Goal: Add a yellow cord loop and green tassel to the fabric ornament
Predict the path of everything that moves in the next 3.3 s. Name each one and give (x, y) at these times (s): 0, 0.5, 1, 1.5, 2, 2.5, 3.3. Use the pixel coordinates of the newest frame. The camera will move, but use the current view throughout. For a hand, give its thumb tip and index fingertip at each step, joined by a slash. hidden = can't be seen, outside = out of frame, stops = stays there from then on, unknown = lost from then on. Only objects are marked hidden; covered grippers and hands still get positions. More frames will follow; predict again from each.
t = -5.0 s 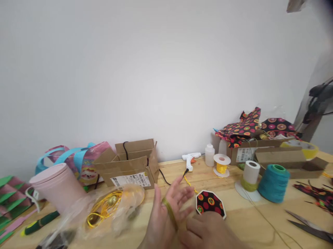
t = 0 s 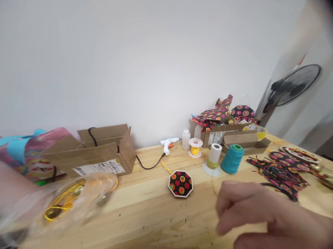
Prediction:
green thread bundle (tassel): hidden hidden outside (169, 244) (176, 227) (180, 233) (168, 204)
right hand: (236, 241)/(220, 234) outside outside (189, 223)/(180, 233) (191, 208)/(185, 208) (194, 202)/(191, 204) (180, 215)/(171, 207)

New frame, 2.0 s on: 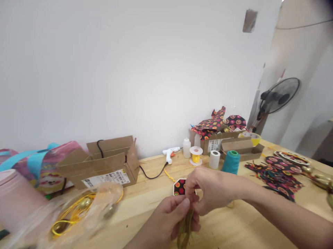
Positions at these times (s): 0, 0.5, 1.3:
green thread bundle (tassel): (185, 227) (189, 233) (176, 207)
left hand: (189, 198)/(200, 212) (200, 209)/(203, 221) (178, 191)/(181, 192)
right hand: (197, 208)/(192, 210) (199, 204)/(197, 207) (188, 215)/(178, 211)

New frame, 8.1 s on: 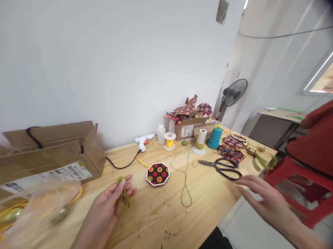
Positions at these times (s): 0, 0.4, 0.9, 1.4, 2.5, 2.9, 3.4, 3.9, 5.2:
green thread bundle (tassel): (124, 195) (122, 195) (130, 189) (138, 182) (140, 191) (138, 194) (137, 195) (139, 195) (141, 196)
green thread strand: (185, 183) (185, 185) (186, 177) (175, 187) (174, 164) (177, 163) (148, 177) (148, 178) (147, 180)
right hand: (242, 189)/(236, 186) (174, 165)/(176, 167) (164, 155)/(168, 159) (151, 171)/(153, 173) (146, 180)/(142, 176) (147, 177)/(149, 189) (152, 178)/(146, 181) stops

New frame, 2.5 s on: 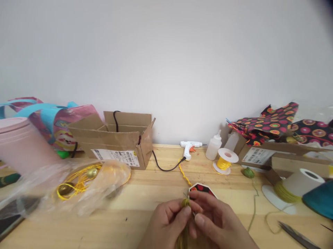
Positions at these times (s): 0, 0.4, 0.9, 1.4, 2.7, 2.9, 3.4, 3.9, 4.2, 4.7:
green thread bundle (tassel): (185, 223) (180, 223) (179, 224) (181, 226) (182, 227) (184, 225) (191, 214) (196, 224) (197, 222) (198, 221)
green thread strand: (252, 219) (255, 216) (199, 210) (198, 211) (195, 210) (195, 210) (208, 233) (199, 219) (198, 213) (206, 205)
left hand: (193, 203)/(200, 207) (189, 198)/(194, 199) (187, 203)/(195, 202) (185, 203)/(197, 211) (188, 204)/(194, 215) (193, 205)/(196, 227) (197, 213)/(201, 231) (200, 220)/(197, 242) (200, 220)/(199, 242) (207, 221)/(208, 224)
right hand: (197, 214)/(188, 198) (196, 206)/(195, 224) (205, 215)/(195, 214) (208, 216)/(200, 214) (204, 214)/(197, 214) (202, 215)/(195, 215) (203, 204)/(193, 207) (199, 218)/(192, 218) (199, 212)/(197, 221) (209, 191)/(209, 203)

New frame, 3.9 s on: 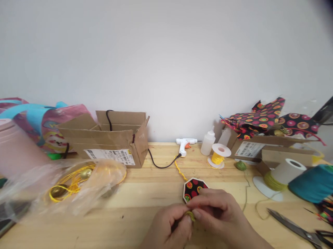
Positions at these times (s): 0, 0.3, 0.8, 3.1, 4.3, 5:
green thread bundle (tassel): (190, 216) (191, 215) (191, 213) hidden (176, 238) hidden
green thread strand: (193, 211) (192, 206) (199, 198) (233, 232) (229, 236) (193, 206)
left hand: (193, 212)/(190, 233) (193, 212)/(192, 232) (199, 213)/(202, 216) unknown
right hand: (192, 210)/(186, 211) (192, 205)/(191, 213) (201, 185)/(202, 196) (209, 180)/(206, 186) (294, 229)/(267, 242) (193, 206)/(194, 201)

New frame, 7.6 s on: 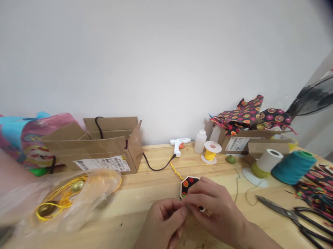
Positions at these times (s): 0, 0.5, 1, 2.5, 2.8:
green thread bundle (tassel): (185, 207) (183, 206) (184, 207) (180, 218) (184, 226)
green thread strand: (186, 205) (185, 203) (184, 202) (175, 203) (183, 209)
left hand: (189, 204)/(188, 217) (186, 204)/(185, 218) (188, 204)/(187, 221) (175, 189)/(183, 201) (176, 192)/(190, 201)
right hand: (194, 202)/(183, 202) (190, 203)/(179, 206) (192, 202)/(184, 206) (198, 214)/(196, 220) (198, 201)/(195, 205)

